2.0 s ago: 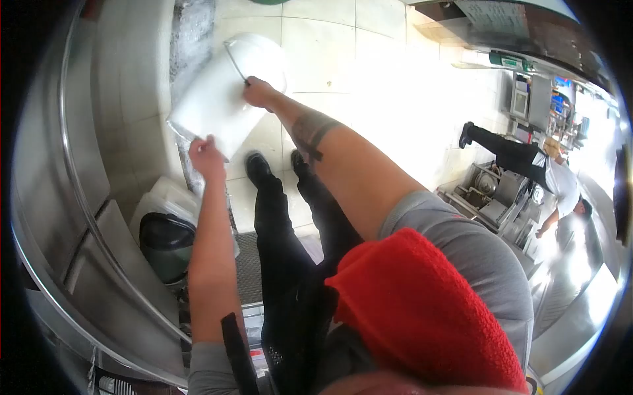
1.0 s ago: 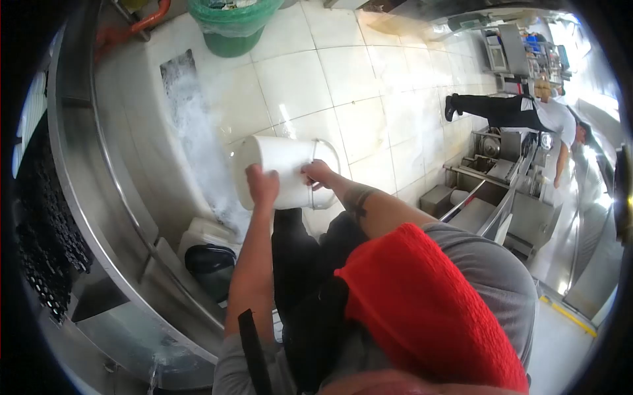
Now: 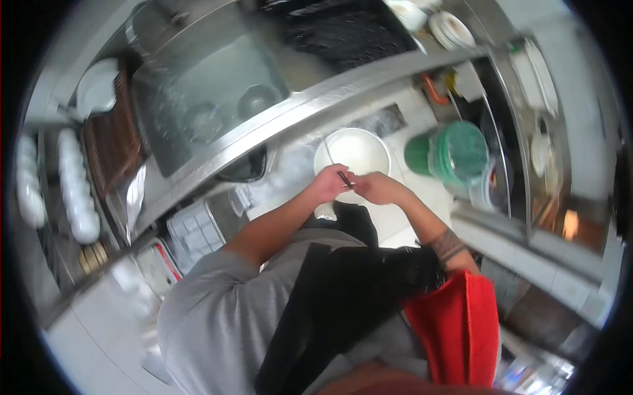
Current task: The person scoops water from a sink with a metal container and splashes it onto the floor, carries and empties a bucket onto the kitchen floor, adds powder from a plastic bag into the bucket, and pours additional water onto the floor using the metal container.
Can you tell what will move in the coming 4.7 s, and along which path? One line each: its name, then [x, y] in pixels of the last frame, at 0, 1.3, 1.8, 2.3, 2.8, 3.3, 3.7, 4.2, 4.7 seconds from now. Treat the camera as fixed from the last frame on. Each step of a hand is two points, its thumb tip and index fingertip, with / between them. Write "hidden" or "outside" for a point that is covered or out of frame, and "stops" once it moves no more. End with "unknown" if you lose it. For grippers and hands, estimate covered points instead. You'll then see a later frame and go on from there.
white plastic bucket: [352, 163] [288, 219] stops
clear plastic bag of white powder: [135, 199] hidden hidden [182, 203] [254, 194] [280, 212] [279, 213] [277, 204] hidden
left hand: [343, 166]/[348, 167] [189, 225]/[180, 229] unknown
right hand: [358, 188]/[351, 182] [243, 149]/[217, 141] unknown

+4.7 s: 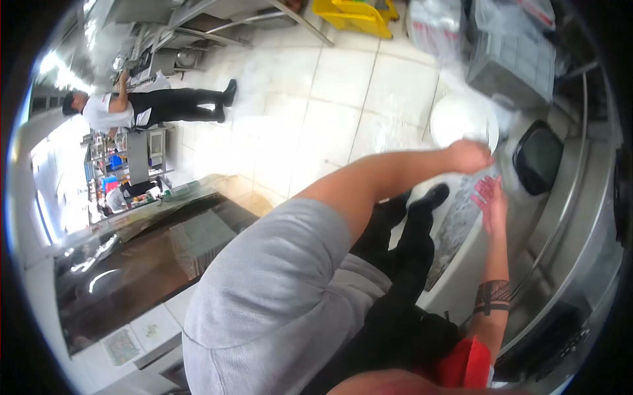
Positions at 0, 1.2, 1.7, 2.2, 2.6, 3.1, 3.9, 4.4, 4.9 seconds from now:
white plastic bucket: [464, 122] [464, 122] [464, 122] [464, 122] [464, 122] [464, 127] [382, 52] stops
metal scoop pot with handle: hidden hidden [597, 194] [583, 192] [594, 220] hidden hidden [599, 233] hidden
left hand: [483, 168]/[482, 164] [457, 211]/[462, 197] [569, 240]/[568, 233] [574, 245]/[572, 239] [588, 267]/[591, 264] [457, 210]/[455, 202] [355, 258]/[352, 255] [370, 279]/[364, 275] [391, 256]/[388, 251]

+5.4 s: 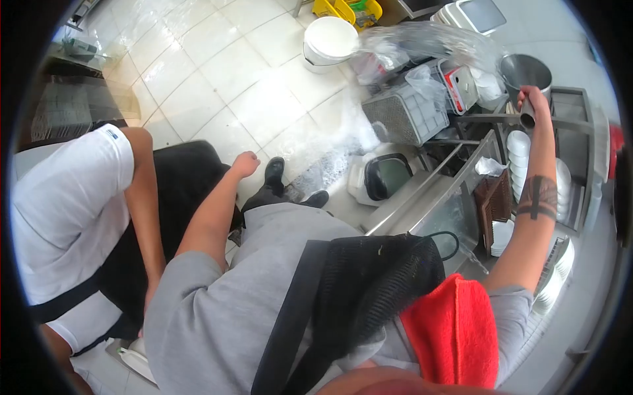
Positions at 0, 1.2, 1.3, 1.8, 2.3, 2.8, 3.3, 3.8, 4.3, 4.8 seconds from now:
metal scoop pot with handle: [524, 76] [444, 252] [440, 239] [487, 224] [533, 112] [559, 33] [494, 234] [470, 241] [449, 246] [526, 167]
left hand: [259, 161]/[255, 160] [276, 153]/[269, 151] [289, 150]/[282, 147] [247, 147]/[243, 146] [227, 168]/[224, 171] [219, 186]/[219, 190] [235, 163]/[231, 167] [264, 160]/[257, 157] [243, 165]/[236, 168] [270, 144]/[265, 146]
right hand: [522, 86]/[524, 94] [433, 250]/[432, 253] [427, 239]/[428, 243] [478, 236]/[478, 241] [533, 125]/[535, 129] [543, 61]/[548, 67] [470, 239]/[477, 240] [423, 221]/[420, 220] [445, 253]/[445, 256] [530, 190]/[530, 194]

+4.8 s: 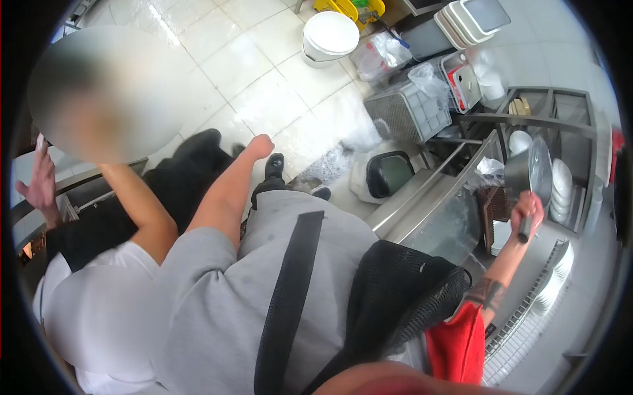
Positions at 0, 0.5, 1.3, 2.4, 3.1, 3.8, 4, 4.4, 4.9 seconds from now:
metal scoop pot with handle: [530, 172] [518, 57] [506, 233] [487, 248] [531, 75] [514, 230] [461, 256] [430, 235] [511, 219]
left hand: [272, 145]/[267, 147] [227, 193]/[226, 196] [237, 166]/[235, 168] [231, 164]/[224, 166] [218, 194]/[218, 198] [234, 184]/[231, 189] [243, 176]/[237, 182] [284, 176]/[276, 174] [239, 174]/[234, 174]
right hand: [533, 195]/[533, 199] [514, 65]/[520, 72] [480, 231]/[488, 235] [486, 251]/[479, 256] [526, 89]/[528, 95] [489, 235]/[498, 235] [442, 258]/[443, 260] [425, 233]/[425, 240] [504, 226]/[503, 235]

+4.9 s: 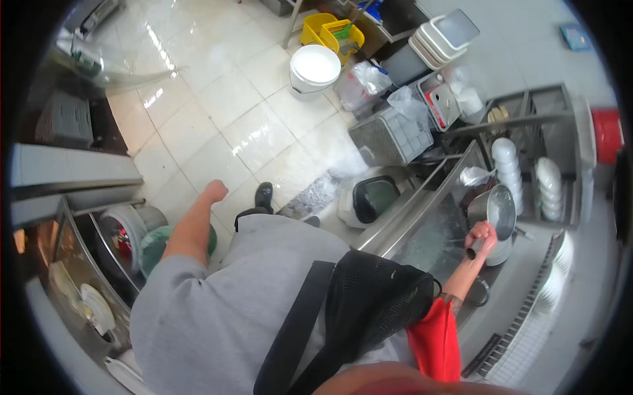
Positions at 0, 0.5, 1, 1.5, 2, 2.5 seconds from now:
metal scoop pot with handle: [493, 212] [478, 80] [509, 50] [450, 269] [430, 253] [511, 172]
left hand: [226, 192]/[222, 192] [218, 210]/[218, 212] [217, 230]/[216, 230] [233, 200]/[229, 203] [256, 180]/[250, 178] [223, 190]/[220, 192]
right hand: [487, 221]/[487, 230] [480, 83]/[482, 86] [482, 86]/[495, 87] [430, 272]/[430, 275] [424, 254]/[424, 260] [510, 190]/[511, 195]

